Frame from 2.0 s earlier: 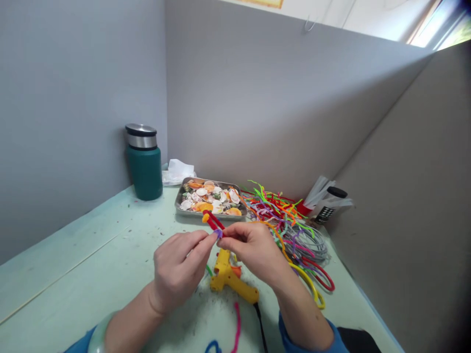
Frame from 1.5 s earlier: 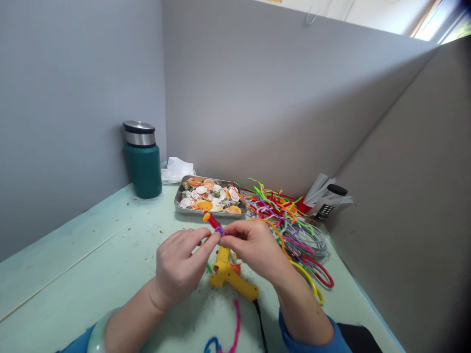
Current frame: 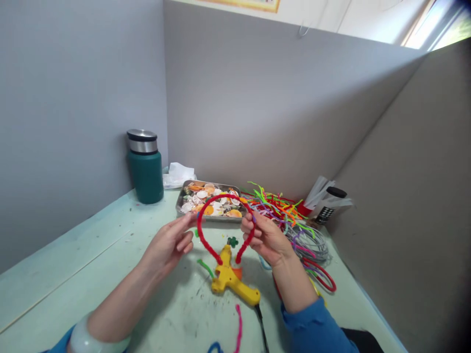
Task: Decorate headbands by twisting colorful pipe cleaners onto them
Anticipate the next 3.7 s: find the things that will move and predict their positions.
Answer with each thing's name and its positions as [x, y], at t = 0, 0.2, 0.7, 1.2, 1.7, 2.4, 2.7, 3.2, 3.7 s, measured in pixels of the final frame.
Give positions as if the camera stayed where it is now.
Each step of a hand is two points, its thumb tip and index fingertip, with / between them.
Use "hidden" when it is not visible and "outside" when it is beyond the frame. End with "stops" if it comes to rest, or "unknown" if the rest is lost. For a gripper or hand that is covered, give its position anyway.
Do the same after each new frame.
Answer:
red decorated headband: [225, 196] [228, 192] [229, 194] [219, 198] [221, 194] [222, 194] [223, 193] [205, 183] [200, 184]
left hand: [195, 215]/[201, 216] [201, 220]/[211, 223] [202, 226]/[209, 231] [200, 219]/[201, 218] [197, 223]/[201, 218] [195, 222]/[199, 222] [204, 225]/[208, 220] [190, 219]/[194, 217] [185, 215]/[189, 217]
right hand: [252, 214]/[249, 220] [254, 210]/[251, 216] [261, 217]/[256, 227] [242, 223]/[237, 217] [252, 214]/[239, 218] [249, 221]/[242, 224] [251, 226]/[244, 217] [241, 228]/[235, 214] [245, 220]/[239, 216]

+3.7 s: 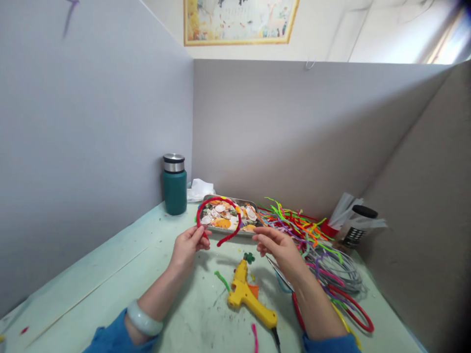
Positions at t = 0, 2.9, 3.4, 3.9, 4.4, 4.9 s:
yellow hot glue gun: [247, 296] [247, 296] [247, 296] [246, 293] [262, 277] [270, 270]

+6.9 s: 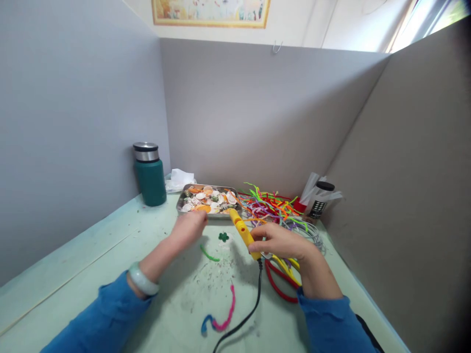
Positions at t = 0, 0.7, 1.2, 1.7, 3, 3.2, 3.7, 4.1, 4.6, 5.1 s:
yellow hot glue gun: [244, 232] [242, 237] [243, 236] [233, 243] [201, 239] stops
dark green pipe cleaner flower: [224, 236] [224, 236] [224, 236] [205, 227] [206, 242] [212, 249] [207, 243] [206, 239] [207, 239] [204, 229]
short light green pipe cleaner: [209, 255] [209, 255] [208, 239] [207, 224] [210, 233] [204, 240] hidden hidden hidden hidden
left hand: [205, 221]/[204, 222] [196, 221]/[198, 222] [217, 235]/[218, 237] [204, 229]/[204, 230] [209, 240]/[207, 247] [204, 239]/[201, 245] [212, 237]/[211, 241] [211, 237]/[206, 244] [211, 236]/[207, 241] [205, 229]/[204, 235]
right hand: [252, 249]/[257, 252] [248, 252]/[255, 254] [250, 252]/[256, 254] [241, 257]/[249, 258] [210, 240]/[211, 239] [214, 245]/[214, 245] [213, 243]/[211, 240] [211, 240]/[213, 243] [213, 238]/[213, 243] [212, 232]/[210, 233]

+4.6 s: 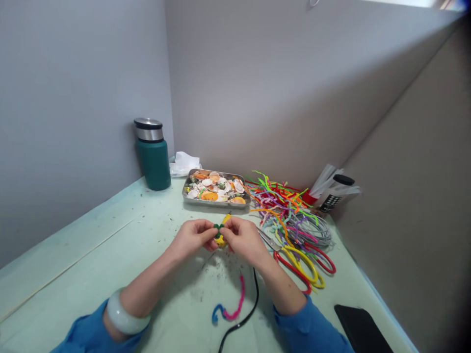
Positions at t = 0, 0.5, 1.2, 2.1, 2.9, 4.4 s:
dark green pipe cleaner flower: [219, 230] [216, 221] [216, 223] stops
left hand: [223, 228]/[218, 232] [217, 220]/[215, 226] [215, 219]/[215, 229] [220, 227]/[216, 230] stops
right hand: [224, 229]/[224, 234] [224, 224]/[221, 224] [224, 226]/[222, 228] [222, 228]/[221, 231] [223, 226]/[221, 224] [220, 225]/[223, 229]

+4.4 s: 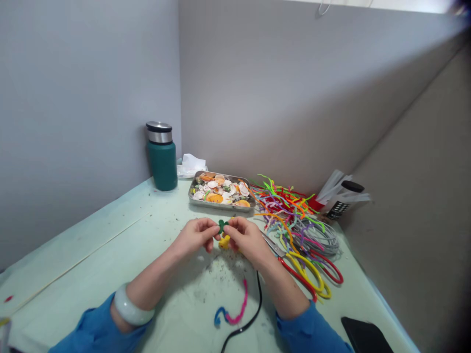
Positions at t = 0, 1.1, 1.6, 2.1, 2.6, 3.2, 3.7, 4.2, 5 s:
red decorated headband: hidden outside outside [87, 227] [187, 172] [224, 172] [227, 169] [228, 167] [227, 172]
dark green pipe cleaner flower: [222, 227] [215, 232] [213, 232] [213, 231] [215, 231] [220, 228] stops
left hand: [225, 227]/[219, 233] [215, 249]/[217, 250] [150, 297]/[163, 279] [90, 269]/[92, 269] [158, 211]/[164, 216] [206, 207]/[208, 207] [214, 217]/[217, 210] [211, 216]/[214, 208] [199, 208]/[201, 209]
right hand: [225, 226]/[228, 230] [224, 230]/[223, 224] [216, 238]/[214, 233] [214, 240]/[210, 238] [222, 224]/[221, 209] [236, 214]/[236, 211] [240, 211]/[237, 210] [253, 203]/[239, 207] [249, 207]/[241, 213]

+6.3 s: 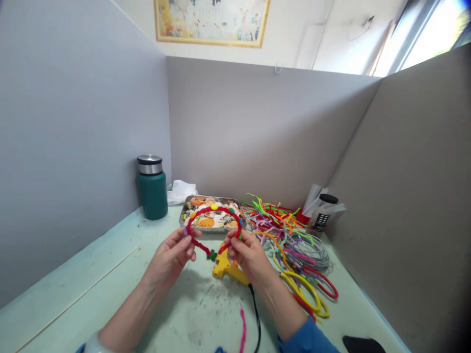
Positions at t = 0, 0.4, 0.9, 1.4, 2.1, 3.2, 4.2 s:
left hand: [194, 238]/[196, 229] [202, 241]/[205, 237] [202, 241]/[204, 236] [203, 242]/[204, 234] [200, 240]/[204, 237] [204, 244]/[207, 240] [210, 250]/[206, 247]
right hand: [232, 239]/[229, 236] [232, 237]/[229, 233] [226, 241]/[222, 241] [227, 241]/[224, 238] [226, 241]/[222, 240] [226, 240]/[221, 241] [219, 246]/[217, 245]

